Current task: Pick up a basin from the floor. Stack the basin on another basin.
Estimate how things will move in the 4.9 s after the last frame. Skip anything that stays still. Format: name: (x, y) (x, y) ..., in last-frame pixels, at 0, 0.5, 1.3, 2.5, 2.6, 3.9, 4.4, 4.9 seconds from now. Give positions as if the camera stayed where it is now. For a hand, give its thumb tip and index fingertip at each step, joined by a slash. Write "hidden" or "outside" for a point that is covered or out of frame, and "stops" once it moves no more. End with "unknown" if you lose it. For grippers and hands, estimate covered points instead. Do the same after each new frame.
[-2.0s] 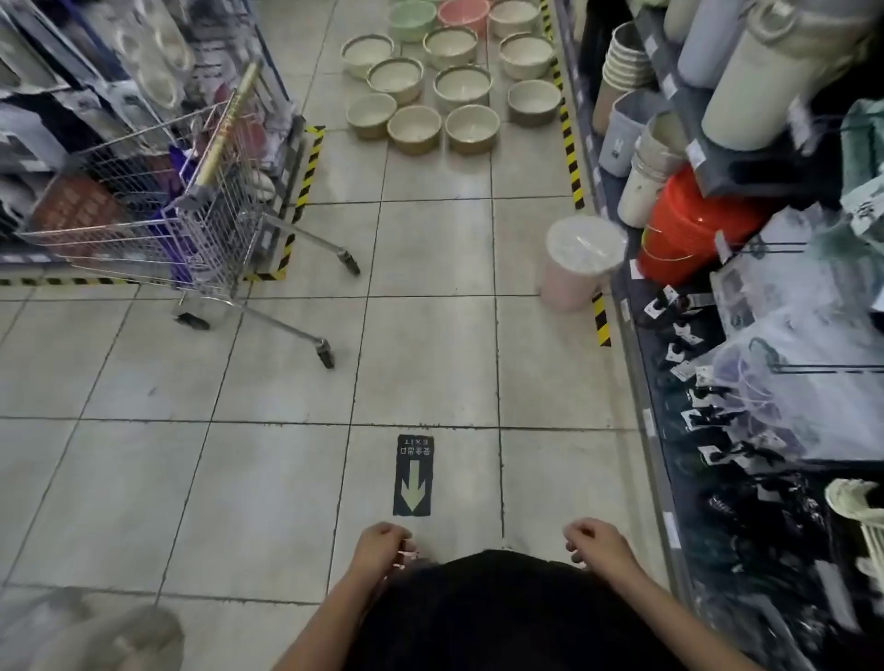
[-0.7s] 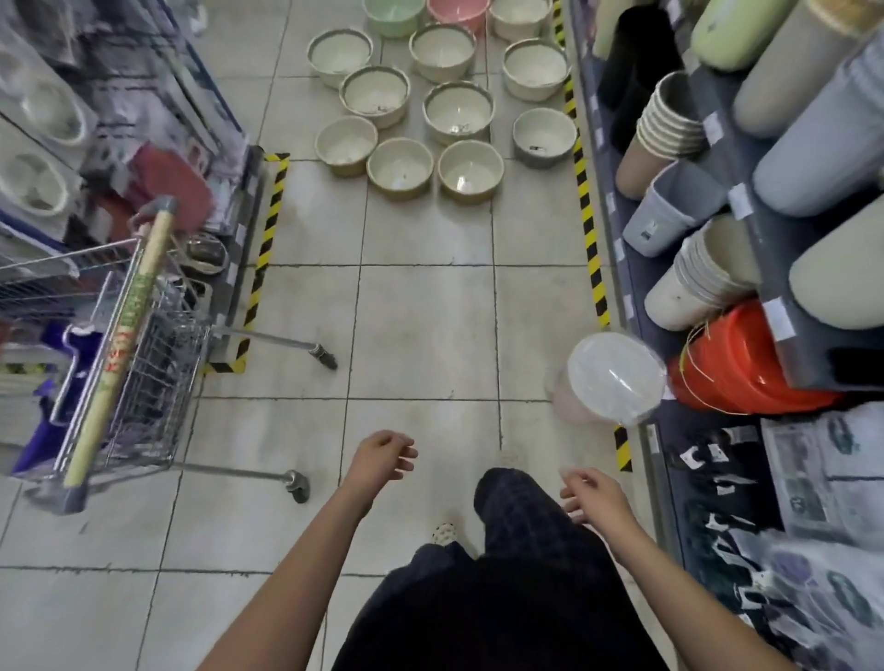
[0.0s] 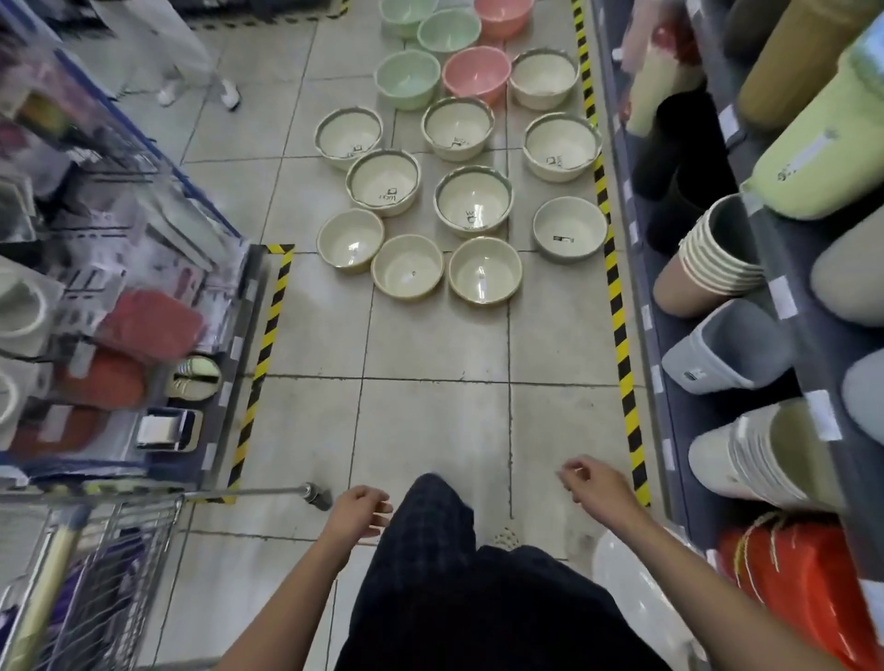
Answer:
cream basin with tan rim: (485, 271) (485, 271) (485, 271) (510, 251) (522, 238) (570, 228) (560, 224) (510, 193)
left hand: (376, 501)/(385, 505) (394, 268)/(401, 271) (455, 208)/(453, 212) (479, 231)/(474, 233) (492, 217)/(486, 219) (540, 210)/(539, 207) (528, 210)/(526, 208) (471, 191)/(469, 190)
right hand: (557, 469)/(559, 473) (553, 295)/(553, 301) (525, 210)/(526, 210) (545, 260)/(549, 261) (557, 249)/(561, 251) (596, 241)/(601, 243) (591, 235)/(598, 230) (546, 193)/(550, 184)

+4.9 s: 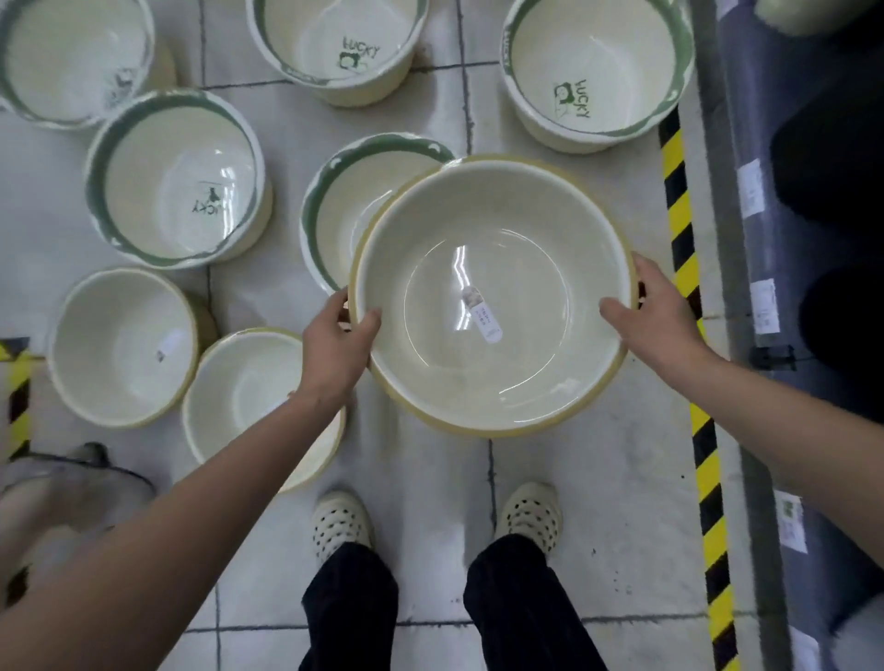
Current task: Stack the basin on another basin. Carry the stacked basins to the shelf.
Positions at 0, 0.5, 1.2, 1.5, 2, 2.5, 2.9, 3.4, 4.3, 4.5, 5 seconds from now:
cream basin with tan rim: (493, 295) (220, 394) (248, 424) (255, 410) (277, 419) (269, 462) (98, 462) outside (102, 346) (113, 347) (115, 362)
left hand: (372, 306)/(368, 292) (98, 470)/(90, 459) (175, 492)/(178, 485) (192, 480)/(192, 470) (212, 479)/(200, 464) (191, 514)/(193, 504) outside/(7, 540) outside (46, 411)/(40, 403) (55, 410)/(54, 405) (48, 422)/(52, 414)
right hand: (604, 301)/(612, 258) (307, 343)/(310, 294) (306, 379)/(317, 365) (315, 371)/(324, 357) (331, 386)/(332, 361) (323, 424)/(324, 388) (146, 393)/(160, 360) (55, 339)/(65, 318) (160, 309)/(154, 306) (163, 313)/(164, 307) (164, 324)/(166, 306)

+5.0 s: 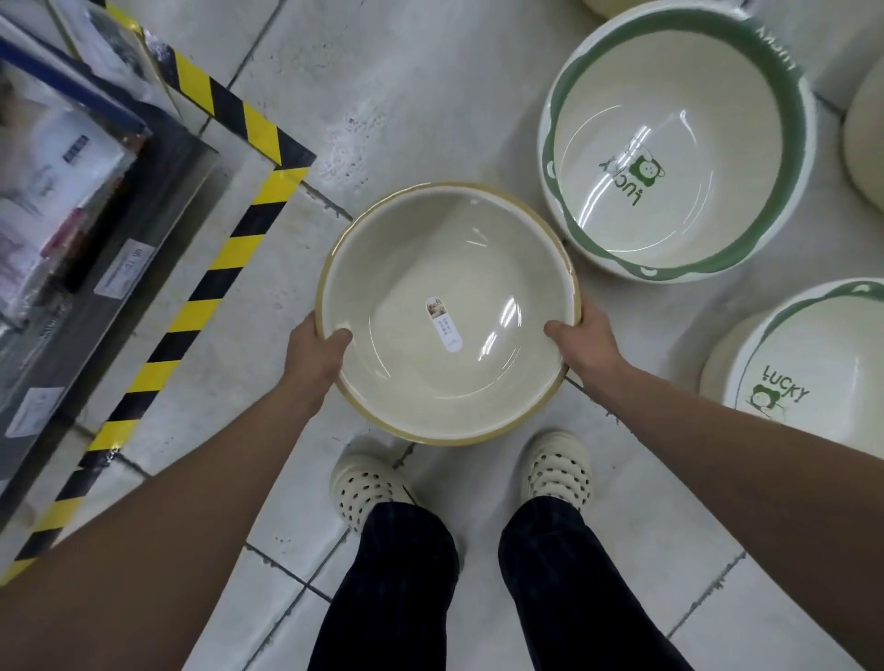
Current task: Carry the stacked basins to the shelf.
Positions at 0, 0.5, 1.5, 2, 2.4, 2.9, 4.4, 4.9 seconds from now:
cream basin with tan rim: (447, 313) (601, 282) outside outside outside (858, 432) outside (756, 110)
green-rimmed LUCKY basin: (815, 374) (815, 374) (815, 374) (815, 374) (815, 374) (798, 406) hidden hidden
left hand: (345, 334)/(341, 316) (419, 255)/(433, 236) outside outside (857, 362)/(858, 353) (811, 356)/(800, 295) (676, 34)/(616, 19) (613, 119)/(580, 99)
right hand: (548, 328)/(548, 297) (747, 371)/(778, 333) outside outside outside outside outside outside

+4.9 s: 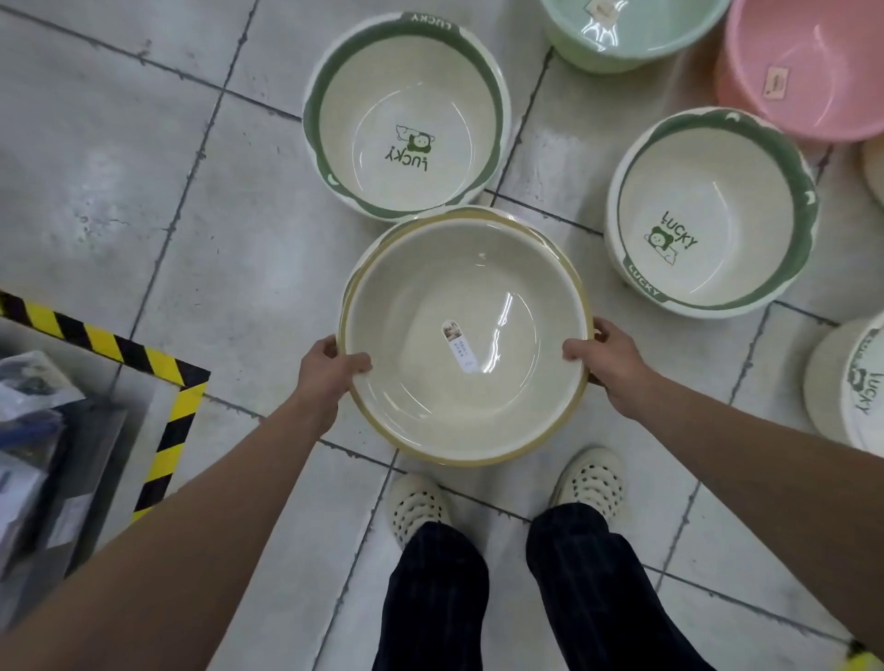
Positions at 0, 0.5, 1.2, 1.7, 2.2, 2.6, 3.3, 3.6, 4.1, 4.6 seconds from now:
cream basin with tan rim: (466, 336) (465, 343) (503, 353) (853, 383) outside outside outside outside outside outside
green-rimmed LUCKY basin: (460, 327) (460, 327) (499, 344) (829, 367) hidden hidden hidden hidden hidden hidden
left hand: (369, 368)/(353, 345) (383, 375)/(378, 356) (412, 365)/(390, 346) (743, 319)/(698, 281) outside outside outside outside outside outside
right hand: (564, 357)/(569, 332) (549, 357)/(564, 325) (597, 381)/(610, 335) outside outside outside outside outside outside outside

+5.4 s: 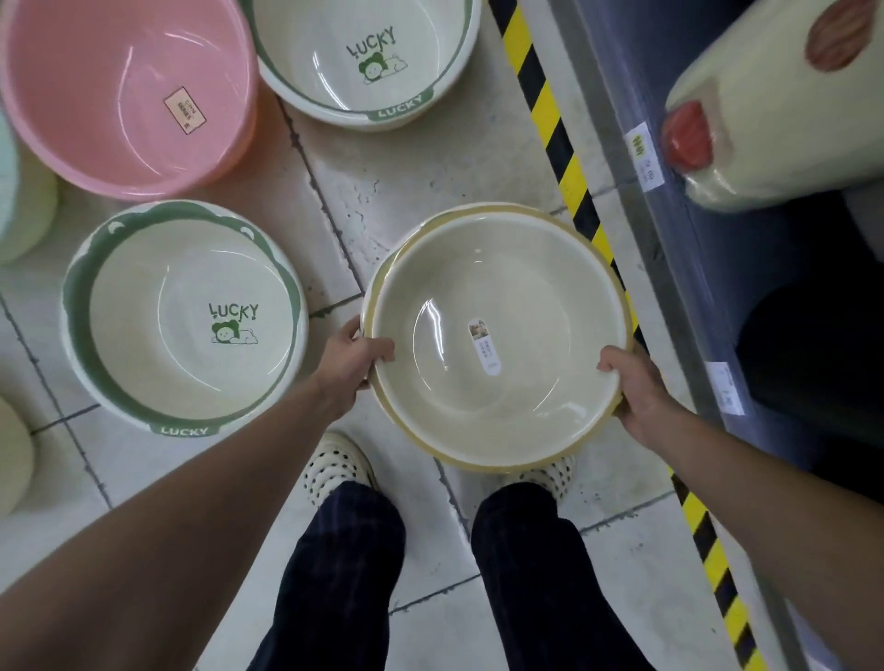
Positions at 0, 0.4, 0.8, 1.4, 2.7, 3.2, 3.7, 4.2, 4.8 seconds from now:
cream basin with tan rim: (499, 339) (384, 328) (24, 385) (33, 343) (93, 352) outside outside outside outside
green-rimmed LUCKY basin: (492, 332) (427, 318) hidden hidden hidden hidden hidden hidden hidden
green-rimmed LUCKY basin: (184, 318) (184, 318) hidden hidden (129, 343) hidden hidden hidden hidden
left hand: (393, 359)/(390, 325) (237, 402)/(233, 360) outside outside (40, 465)/(60, 439) outside outside outside outside
right hand: (599, 369)/(593, 341) (524, 313)/(515, 280) (153, 307)/(163, 268) (119, 263)/(119, 239) (135, 267)/(154, 248) outside outside outside outside

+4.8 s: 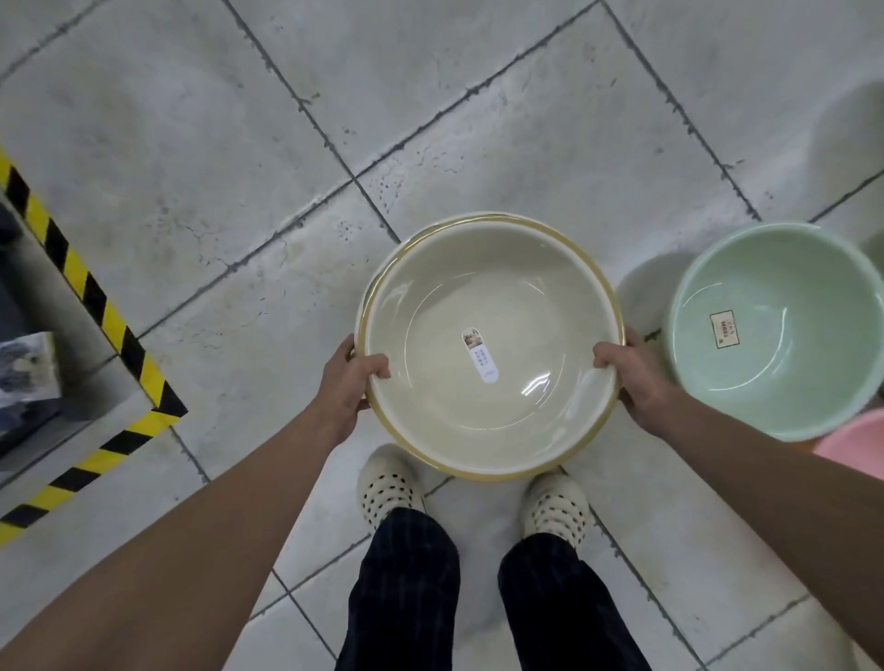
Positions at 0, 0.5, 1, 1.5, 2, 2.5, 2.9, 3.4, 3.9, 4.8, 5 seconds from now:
cream basin with tan rim: (489, 347) (495, 349) (494, 350) (567, 392) outside outside outside outside outside outside outside
left hand: (388, 376)/(383, 338) (399, 366)/(395, 329) (403, 360)/(395, 321) (458, 363)/(445, 317) outside outside outside outside outside outside outside
right hand: (592, 365)/(590, 335) (582, 378)/(579, 350) (580, 373)/(578, 335) (681, 432)/(674, 397) outside outside outside outside outside outside outside

